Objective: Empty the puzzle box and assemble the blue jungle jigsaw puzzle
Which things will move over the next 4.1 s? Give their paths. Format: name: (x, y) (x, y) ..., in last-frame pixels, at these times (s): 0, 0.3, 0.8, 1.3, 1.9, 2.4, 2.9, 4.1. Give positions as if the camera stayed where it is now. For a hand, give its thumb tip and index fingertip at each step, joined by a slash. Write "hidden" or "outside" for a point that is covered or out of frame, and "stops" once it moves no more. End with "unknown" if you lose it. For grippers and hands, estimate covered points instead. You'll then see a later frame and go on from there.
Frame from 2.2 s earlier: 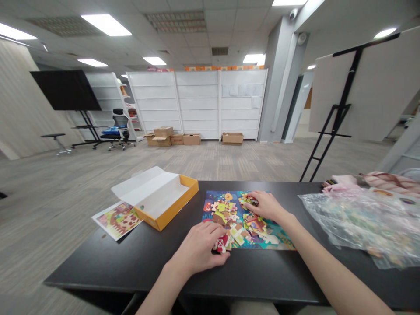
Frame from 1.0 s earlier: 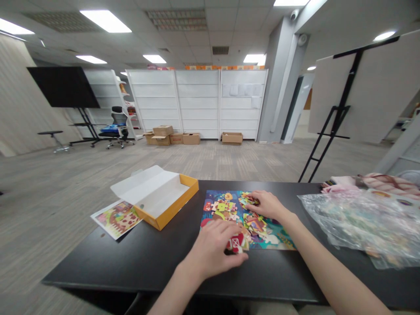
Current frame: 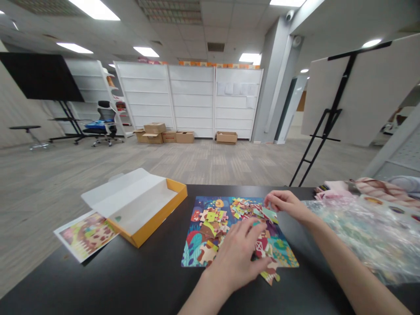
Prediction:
red barn puzzle piece: (261, 246) (258, 241) (281, 243) stops
bunch of yellow-green puzzle pieces: (211, 216) (211, 216) (211, 216) (211, 216) (217, 216) (218, 216) (210, 218) (197, 231)
cream and brown cow puzzle piece: hidden hidden hidden (264, 237) (268, 258) stops
left hand: (271, 262)/(269, 229) (266, 251)/(265, 217) (259, 260)/(257, 242) (261, 246)/(260, 225) (219, 221)/(218, 212) (218, 220)/(215, 216) (210, 222)/(211, 215) (191, 241)/(200, 221)
right hand: (265, 198)/(264, 207) (258, 232)/(248, 224) (274, 234)/(269, 228) (270, 237)/(262, 228) (267, 244)/(267, 238) (262, 218)/(260, 209) (275, 215)/(271, 210) (264, 212)/(267, 211)

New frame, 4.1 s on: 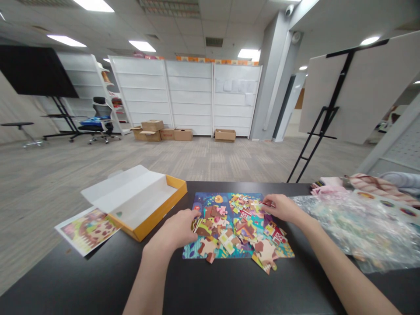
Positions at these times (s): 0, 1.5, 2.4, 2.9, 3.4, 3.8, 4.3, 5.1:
pink and brown corner puzzle piece: hidden hidden hidden (209, 215) (215, 212) (199, 224) (178, 234) (194, 244)
bunch of yellow-green puzzle pieces: (198, 225) (188, 227) (185, 212) (191, 214) (178, 219) stops
left hand: (192, 235)/(200, 216) (188, 238)/(190, 221) (201, 245)/(203, 234) (195, 220)/(198, 209) (208, 230)/(210, 211) (207, 231)/(211, 219) (182, 245)/(187, 227) (196, 263)/(200, 233)
right hand: (262, 207)/(265, 206) (230, 211)/(230, 212) (220, 216)/(219, 217) (222, 215)/(224, 214) (223, 211)/(223, 210) (204, 227)/(211, 223) (199, 249)/(200, 245) (221, 239)/(220, 234)

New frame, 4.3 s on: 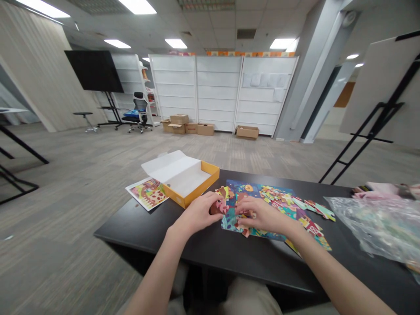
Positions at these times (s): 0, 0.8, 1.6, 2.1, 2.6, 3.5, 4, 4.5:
pink and brown corner puzzle piece: (219, 207) (231, 218) (228, 220) (226, 220) (227, 221) (229, 220) stops
pink pig puzzle piece: hidden (243, 209) (241, 210) (240, 222) (241, 223) (245, 225) stops
left hand: (222, 216)/(226, 203) (233, 233)/(236, 210) (224, 230)/(228, 211) (222, 229)/(227, 213) (224, 229)/(228, 214) (230, 230)/(233, 216) (231, 230)/(237, 217) (232, 231)/(238, 215)
right hand: (237, 221)/(237, 219) (255, 219)/(254, 215) (247, 214)/(245, 211) (248, 229)/(239, 221) (247, 229)/(241, 223) (257, 193)/(257, 197) (256, 207)/(258, 204) (268, 190)/(268, 193)

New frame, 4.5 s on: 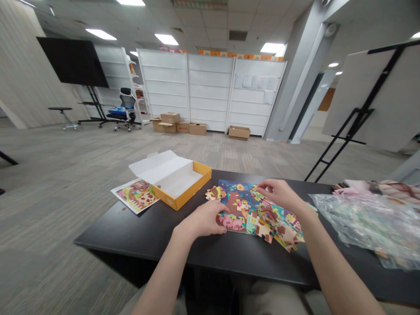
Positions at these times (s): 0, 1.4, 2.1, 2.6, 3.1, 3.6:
left hand: (224, 231)/(230, 215) (285, 236)/(281, 227) (294, 237)/(288, 229) (244, 201)/(243, 193) (221, 190)/(222, 189) (224, 187)/(220, 182)
right hand: (258, 189)/(258, 192) (287, 184)/(288, 187) (304, 212)/(301, 202) (303, 209)/(302, 202) (298, 206)/(301, 202) (294, 184)/(296, 186)

